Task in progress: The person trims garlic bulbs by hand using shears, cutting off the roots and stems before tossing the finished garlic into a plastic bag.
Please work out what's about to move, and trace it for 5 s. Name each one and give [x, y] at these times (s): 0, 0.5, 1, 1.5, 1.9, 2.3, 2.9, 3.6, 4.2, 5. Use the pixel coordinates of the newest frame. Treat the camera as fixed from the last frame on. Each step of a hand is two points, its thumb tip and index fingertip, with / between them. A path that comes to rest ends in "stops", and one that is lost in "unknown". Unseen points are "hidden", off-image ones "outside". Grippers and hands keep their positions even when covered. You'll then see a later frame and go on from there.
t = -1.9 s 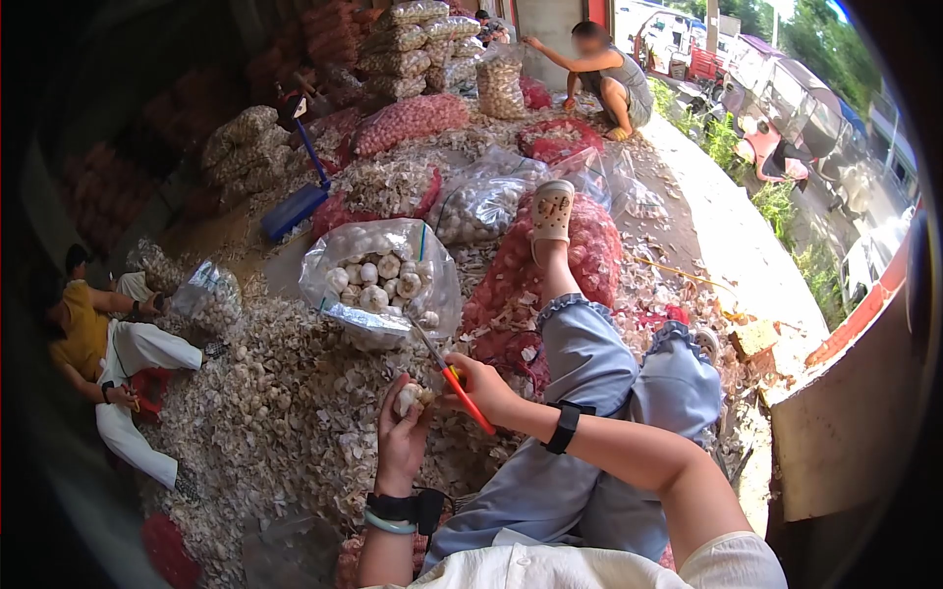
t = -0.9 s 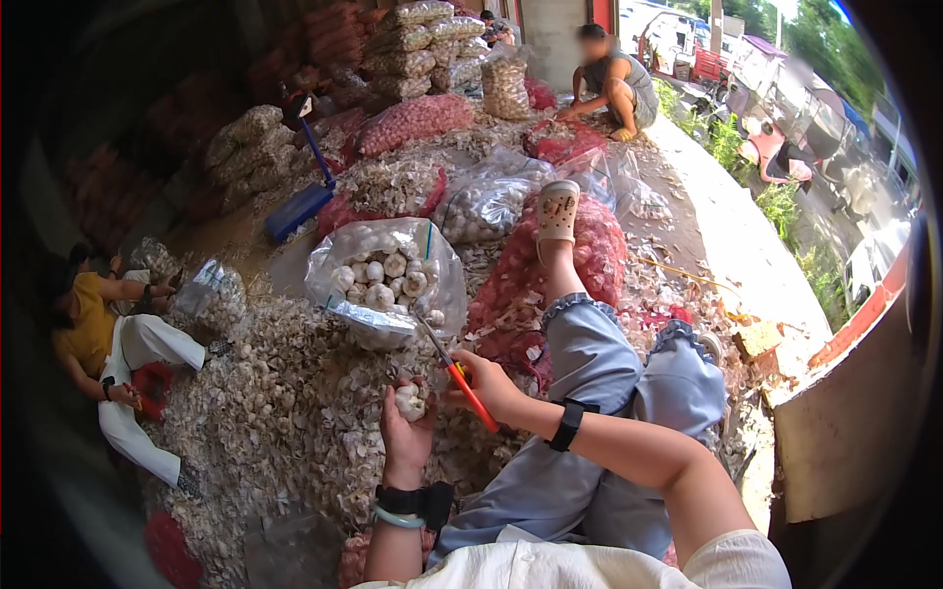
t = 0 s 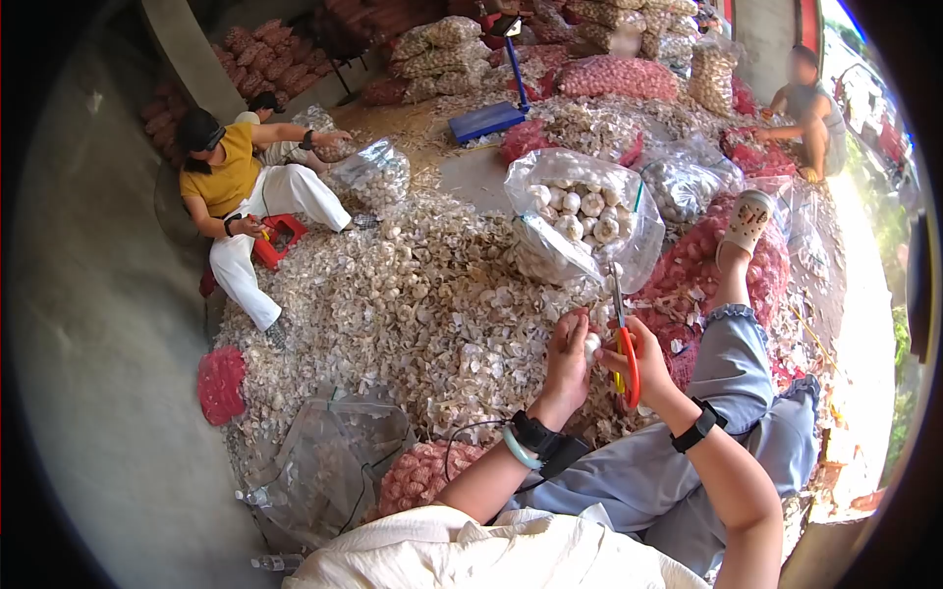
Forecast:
red and yellow handled shears: [623, 337] [625, 339] [630, 332] [619, 325] [621, 332] [616, 334] [619, 330] [635, 318] [642, 313] [648, 312]
garlic bulb: [591, 346] [595, 342] [597, 335] [602, 346] [590, 338] [589, 346] [588, 345] [599, 332] [612, 325] [610, 315]
left hand: [580, 320]/[588, 311] [580, 322]/[596, 330] [580, 308]/[589, 331] [598, 324]/[610, 321] [579, 318]/[591, 319] [565, 328]/[577, 324] [571, 326]/[588, 328] [539, 305]/[553, 305] [608, 319]/[610, 311] [608, 302]/[623, 283]
right hand: [597, 354]/[610, 328] [594, 350]/[618, 331] [598, 347]/[619, 324] [611, 342]/[625, 304] [598, 355]/[622, 313] [596, 362]/[612, 319] [599, 360]/[612, 314] [608, 338]/[621, 310] [608, 338]/[636, 298] [619, 321]/[634, 301]

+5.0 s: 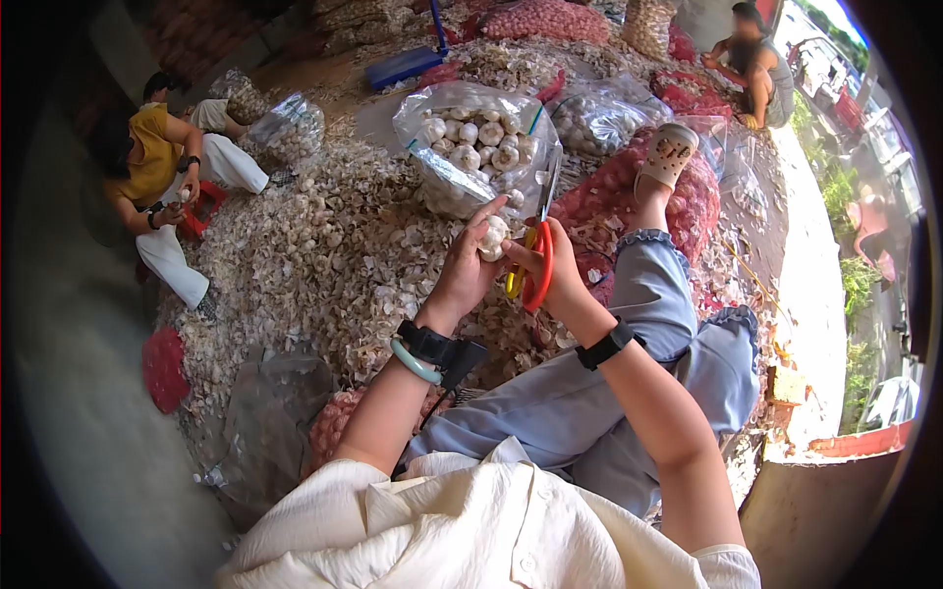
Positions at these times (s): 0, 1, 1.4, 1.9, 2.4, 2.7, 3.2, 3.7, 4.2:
red and yellow handled shears: [538, 233] [537, 231] [537, 228] [531, 234] [553, 217] [563, 211] [570, 210] stops
garlic bulb: [492, 237] [503, 235] [508, 239] [496, 246] [505, 226] [515, 218] [524, 218] stops
left hand: [484, 221]/[505, 202] [456, 215]/[480, 214] [496, 224]/[508, 222] [472, 228]/[485, 225] [486, 208]/[494, 222] [485, 198]/[503, 205] [509, 204]/[516, 212] [514, 199]/[520, 206] [506, 203]/[512, 214]
right hand: [502, 242]/[522, 223] [500, 252]/[529, 216] [503, 257]/[531, 213] [501, 263]/[526, 223] [516, 232]/[544, 204] [524, 222]/[553, 197] stops

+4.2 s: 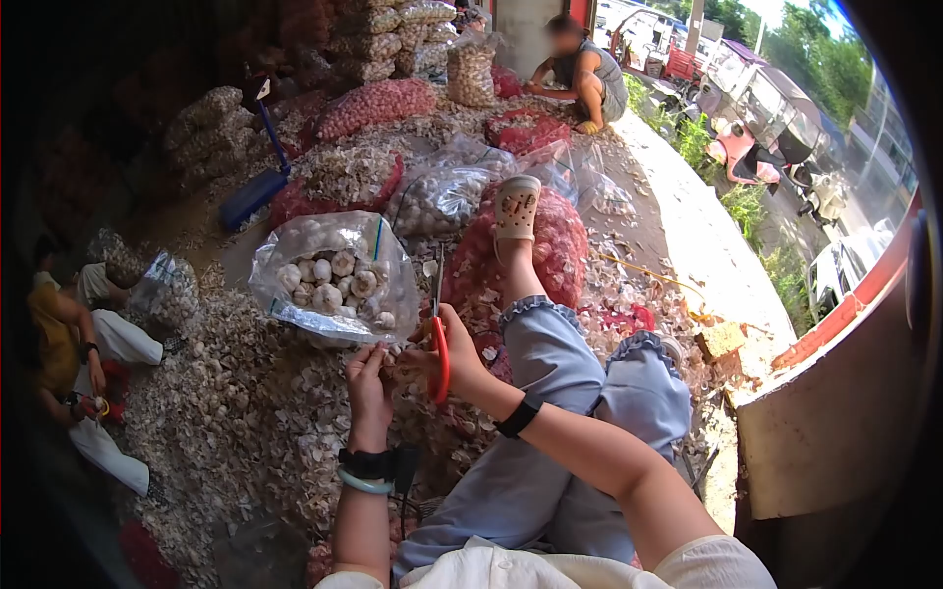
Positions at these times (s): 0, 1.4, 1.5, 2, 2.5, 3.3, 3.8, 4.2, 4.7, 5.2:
red and yellow handled shears: [436, 325] [431, 326] [431, 328] [439, 326] [437, 324] [435, 331] [436, 330] [435, 336] [433, 336] [419, 353]
garlic bulb: [396, 356] [393, 338] [395, 336] [405, 330] [396, 334] [395, 341] [394, 338] [394, 337] [407, 348] [387, 371]
left hand: [375, 343]/[385, 350] [372, 348]/[370, 350] [358, 337]/[361, 343] [396, 333]/[394, 346] [355, 323]/[365, 323] [362, 327]/[370, 336] [329, 330]/[344, 329] [420, 353]/[394, 322] [401, 374]/[397, 338] [367, 350]/[379, 357]
right hand: [403, 353]/[422, 318] [410, 340]/[415, 314] [410, 337]/[418, 311] [414, 338]/[431, 315] [409, 345]/[423, 317] [406, 351]/[418, 321] [408, 347]/[420, 316] [413, 340]/[419, 323] [401, 355]/[414, 326] [398, 361]/[395, 350]

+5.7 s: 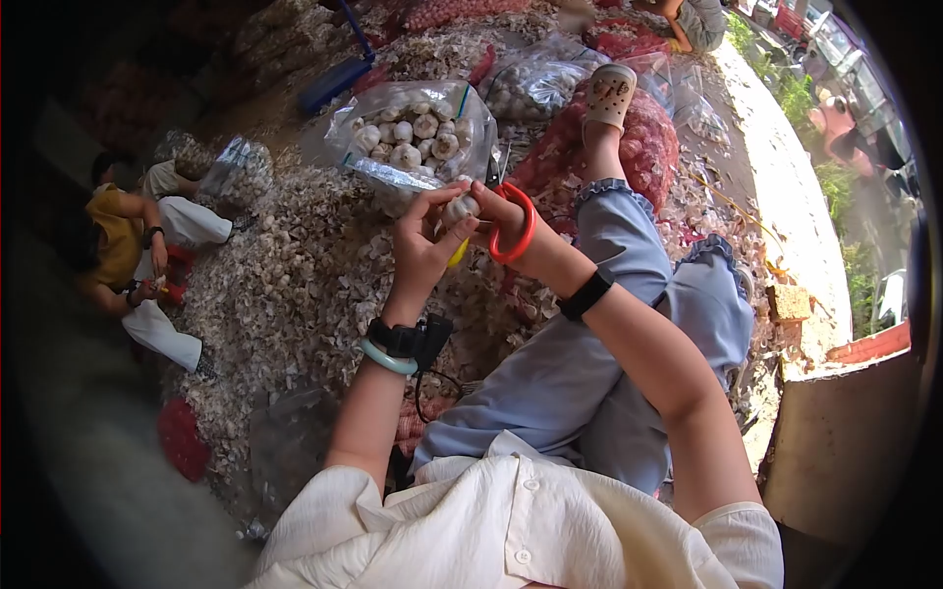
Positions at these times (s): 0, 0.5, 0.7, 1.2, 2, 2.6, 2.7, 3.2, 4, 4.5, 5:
red and yellow handled shears: [491, 200] [496, 199] [496, 194] [500, 203] [472, 214] [465, 222] [464, 224] [467, 215] [486, 201] [491, 197] [501, 198]
garlic bulb: [460, 206] [455, 215] [459, 206] [466, 220] [456, 235] [455, 246] [454, 245] [442, 242] [445, 217] [450, 219] [424, 254]
left hand: [468, 215]/[465, 192] [437, 189]/[450, 199] [395, 185]/[414, 200] [463, 218]/[463, 213] [436, 225]/[445, 222] [442, 242]/[443, 240] [440, 240]/[438, 238] [428, 236]/[424, 230] [391, 224]/[392, 214] [426, 233]/[412, 204] [434, 265]/[428, 247]
right hand: [479, 183]/[464, 193] [470, 195]/[471, 190] [476, 187]/[479, 182] [465, 204]/[482, 197] [447, 255]/[467, 197] [447, 268]/[461, 204] [443, 269]/[457, 203] [436, 258]/[455, 197] [445, 230]/[463, 186] [452, 225]/[478, 185] [460, 217]/[494, 191]

